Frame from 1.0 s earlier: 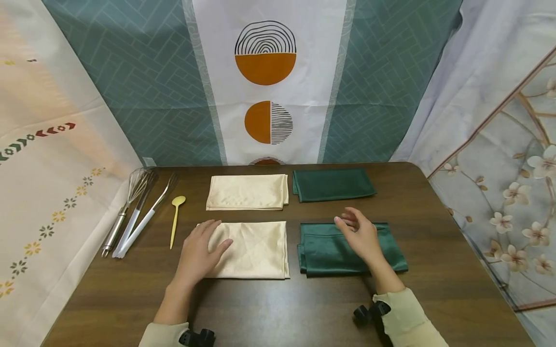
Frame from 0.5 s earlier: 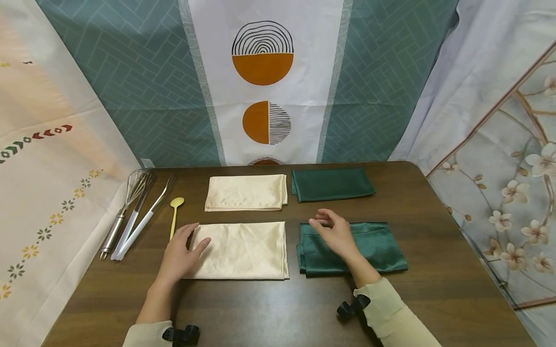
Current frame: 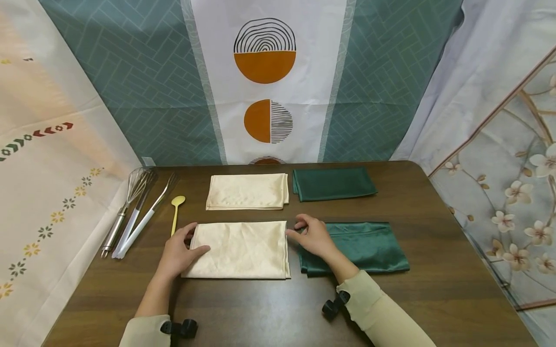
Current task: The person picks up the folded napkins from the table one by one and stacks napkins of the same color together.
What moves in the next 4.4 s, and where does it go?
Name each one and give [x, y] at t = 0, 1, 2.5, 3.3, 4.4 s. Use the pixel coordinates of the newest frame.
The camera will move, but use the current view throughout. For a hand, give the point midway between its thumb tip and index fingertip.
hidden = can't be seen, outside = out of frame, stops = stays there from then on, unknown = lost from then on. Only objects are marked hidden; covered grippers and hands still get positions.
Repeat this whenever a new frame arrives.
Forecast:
folded cream satin napkin: [238, 250] [245, 249] [247, 239] [248, 224] [245, 192]
left hand: [199, 234] [207, 248] [209, 246] [210, 224] [206, 188]
right hand: [288, 225] [286, 242] [285, 246] [286, 229] [280, 195]

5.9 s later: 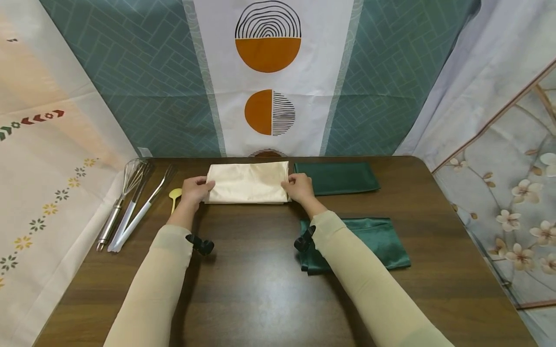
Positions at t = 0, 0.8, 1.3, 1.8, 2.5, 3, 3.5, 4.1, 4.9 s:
folded dark green satin napkin: [352, 245] [352, 245] [352, 245] [352, 245] [352, 245] [352, 245] [347, 250] [346, 248] [341, 237]
left hand: [209, 180] [223, 176] [250, 193] [258, 207] [284, 221] [294, 225] [301, 229] [299, 241] [296, 230]
right hand: [285, 185] [288, 182] [310, 190] [331, 203] [366, 209] [377, 215] [371, 229] [368, 233] [364, 221]

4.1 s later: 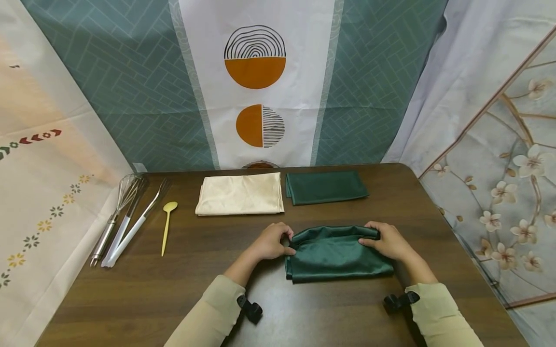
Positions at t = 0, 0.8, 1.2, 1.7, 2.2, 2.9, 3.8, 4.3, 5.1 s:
folded dark green satin napkin: [337, 254] [332, 243] [331, 238] [330, 233] [330, 229] [329, 231] [329, 212] [326, 194] [329, 176]
left hand: [290, 248] [288, 237] [287, 228] [291, 231] [285, 229] [290, 229] [288, 208] [286, 193] [290, 171]
right hand: [358, 238] [354, 227] [351, 229] [355, 230] [359, 232] [360, 226] [358, 214] [356, 194] [360, 171]

